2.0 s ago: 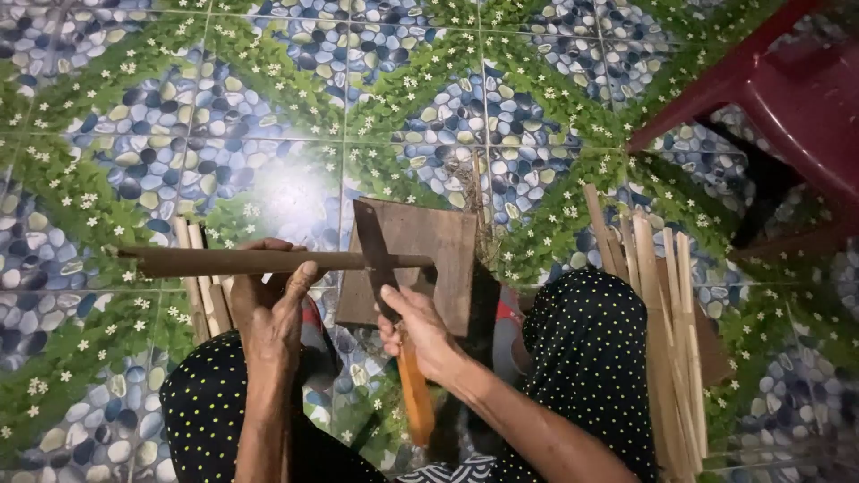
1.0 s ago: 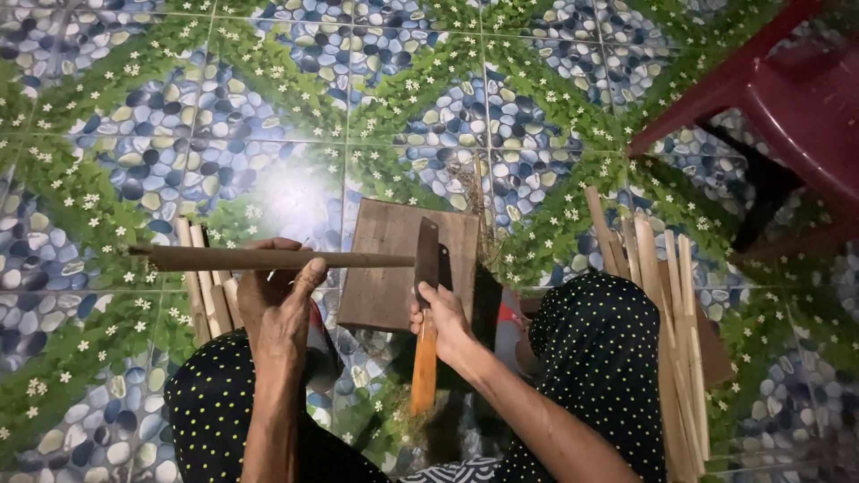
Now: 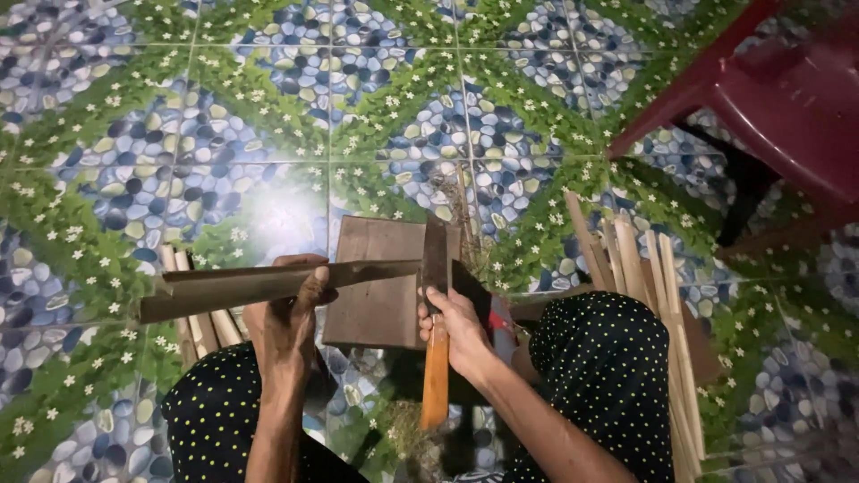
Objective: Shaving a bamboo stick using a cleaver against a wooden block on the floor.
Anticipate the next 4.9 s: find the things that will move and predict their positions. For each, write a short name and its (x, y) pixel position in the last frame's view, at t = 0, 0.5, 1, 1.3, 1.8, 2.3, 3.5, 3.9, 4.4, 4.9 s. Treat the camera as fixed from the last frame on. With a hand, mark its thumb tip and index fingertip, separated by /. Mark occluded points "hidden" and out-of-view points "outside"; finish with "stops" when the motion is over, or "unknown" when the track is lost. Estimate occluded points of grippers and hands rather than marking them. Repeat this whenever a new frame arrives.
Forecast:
split bamboo stick: (279, 282) (294, 263) (301, 247) (289, 250) (264, 271) (250, 279) (271, 288) stops
cleaver with orange handle: (435, 319) (448, 329) (447, 336) (435, 336) (424, 331) (399, 329) (410, 296) (404, 294) (412, 299) (421, 320)
left hand: (325, 260)/(322, 258) (345, 252)/(342, 242) (351, 250)/(352, 240) (340, 252)/(339, 244) (296, 256)/(290, 251) (291, 264)/(289, 258) (327, 276)/(320, 260) (315, 279)/(312, 260) (318, 278)/(312, 260) (313, 279)/(305, 257)
right hand: (427, 291)/(421, 293) (438, 298)/(432, 297) (438, 304)/(432, 304) (426, 303)/(421, 304) (417, 299)/(413, 305) (390, 298)/(385, 304) (401, 268)/(399, 272) (397, 265)/(394, 271) (403, 273)/(404, 276) (411, 288)/(411, 294)

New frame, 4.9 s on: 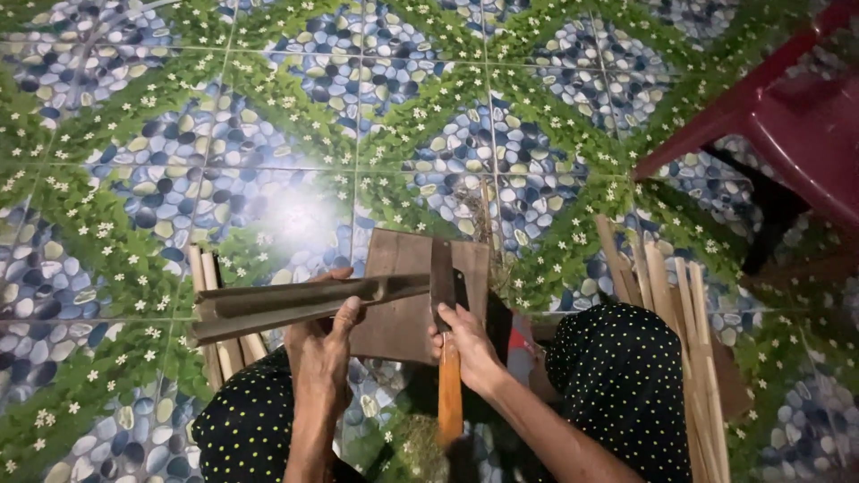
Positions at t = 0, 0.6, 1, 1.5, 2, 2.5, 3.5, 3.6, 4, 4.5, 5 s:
cleaver with orange handle: (447, 338) (449, 340) (440, 341) (439, 342) (421, 356) (432, 343) (440, 342) (429, 343) (451, 341) (435, 351) (431, 347)
left hand: (354, 297)/(345, 275) (354, 298)/(343, 286) (360, 290)/(350, 282) (359, 289)/(349, 283) (355, 296)/(347, 295) (357, 292)/(347, 289) (353, 289)/(343, 285) (352, 290)/(340, 284) (356, 290)/(345, 284) stops
right hand: (438, 305)/(438, 311) (438, 309)/(439, 323) (428, 307)/(424, 319) (427, 305)/(425, 319) (405, 326)/(405, 338) (419, 306)/(416, 322) (427, 302)/(424, 319) (415, 308)/(412, 327) (442, 305)/(439, 318) (421, 310)/(418, 329) (416, 309)/(415, 329)

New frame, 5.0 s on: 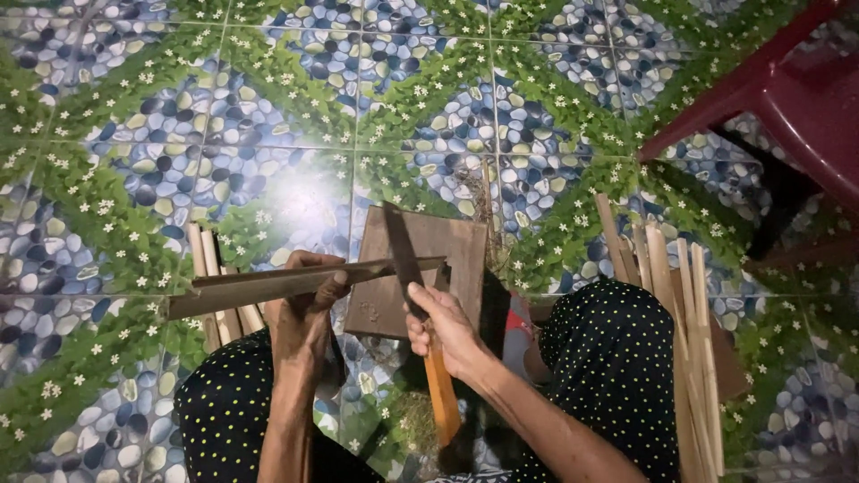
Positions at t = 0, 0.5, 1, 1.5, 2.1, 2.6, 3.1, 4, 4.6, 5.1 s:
split bamboo stick: (302, 282) (300, 279) (293, 276) (295, 273) (271, 266) (289, 268) (273, 264) (284, 261) (288, 262) (293, 261)
left hand: (349, 266)/(338, 261) (340, 262)/(330, 254) (326, 262)/(319, 255) (320, 269)/(307, 264) (333, 268)/(315, 245) (338, 268)/(312, 253) (329, 263)/(302, 245) (301, 260)/(275, 243) (307, 260)/(284, 243) (309, 260)/(286, 244)
right hand: (409, 285)/(408, 305) (417, 287)/(415, 305) (416, 289)/(413, 303) (406, 293)/(405, 308) (415, 290)/(411, 298) (412, 289)/(408, 294) (423, 284)/(421, 287) (411, 287)/(408, 299) (407, 288)/(405, 301) (397, 290)/(395, 306)

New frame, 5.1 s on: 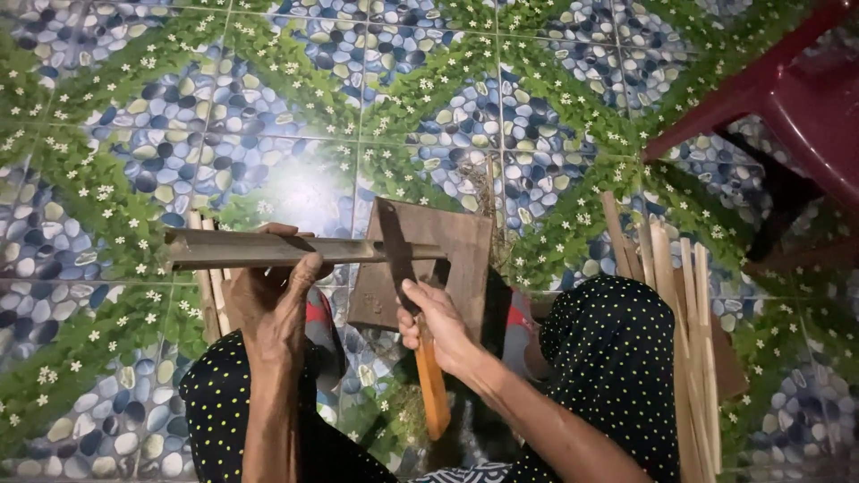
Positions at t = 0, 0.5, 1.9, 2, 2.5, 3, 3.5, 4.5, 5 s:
split bamboo stick: (302, 250) (301, 250) (302, 251) (304, 255) (311, 255) (433, 302) (435, 293) (265, 253) (271, 269)
cleaver with orange handle: (415, 317) (421, 314) (435, 311) (439, 311) (430, 311) (446, 270) (451, 270) (467, 266) (444, 306)
left hand: (319, 248)/(296, 232) (319, 246)/(295, 232) (329, 253)/(318, 229) (332, 253)/(326, 234) (340, 248)/(332, 246) (432, 301)/(439, 303) (384, 317)/(434, 304) (336, 252)/(328, 242) (354, 246)/(337, 254)
right hand: (402, 282)/(400, 299) (409, 282)/(405, 296) (427, 277)/(420, 290) (432, 277)/(426, 288) (425, 273)/(418, 290) (443, 256)/(427, 254) (440, 265)/(433, 251) (457, 251)/(453, 244) (433, 277)/(434, 271)

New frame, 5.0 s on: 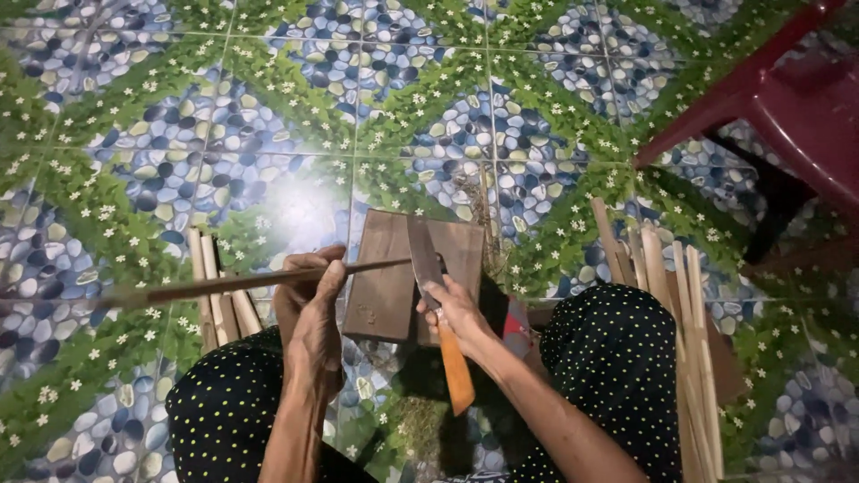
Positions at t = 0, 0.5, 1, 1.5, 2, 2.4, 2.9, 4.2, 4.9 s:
split bamboo stick: (262, 279) (283, 279) (287, 281) (285, 283) (284, 281) (278, 273) stops
cleaver with orange handle: (440, 314) (609, 280) (692, 397) (653, 372) (693, 341) (471, 272) (450, 312) (410, 320) (417, 324)
left hand: (344, 255)/(327, 264) (342, 264)/(329, 243) (346, 277)/(331, 256) (347, 276)/(329, 257) (347, 275)/(331, 254) (325, 260)/(307, 248) (332, 274)/(319, 263) (339, 266)/(322, 257) (342, 268)/(323, 257)
right hand: (428, 286)/(430, 280) (614, 225)/(601, 246) (706, 366)/(713, 374) (652, 351)/(642, 356) (707, 318)/(691, 335) (457, 244)/(470, 231) (443, 290)/(439, 295) (399, 288)/(404, 295) (406, 290)/(410, 302)

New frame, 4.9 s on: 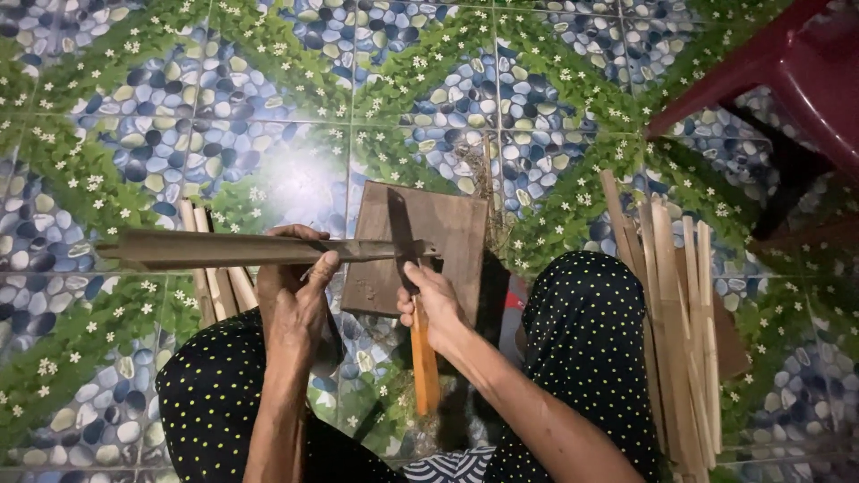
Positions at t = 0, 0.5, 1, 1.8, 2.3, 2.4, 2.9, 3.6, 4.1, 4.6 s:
cleaver with orange handle: (415, 301) (401, 305) (400, 309) (444, 301) (423, 307) (422, 307) (399, 320) (411, 309) (399, 312) (398, 314)
right hand: (404, 265)/(408, 278) (386, 270)/(391, 283) (383, 272)/(390, 289) (438, 273)/(440, 283) (411, 274)/(415, 286) (411, 274)/(415, 286) (384, 281)/(386, 296) (398, 272)/(402, 287) (383, 275)/(392, 294) (383, 274)/(389, 290)

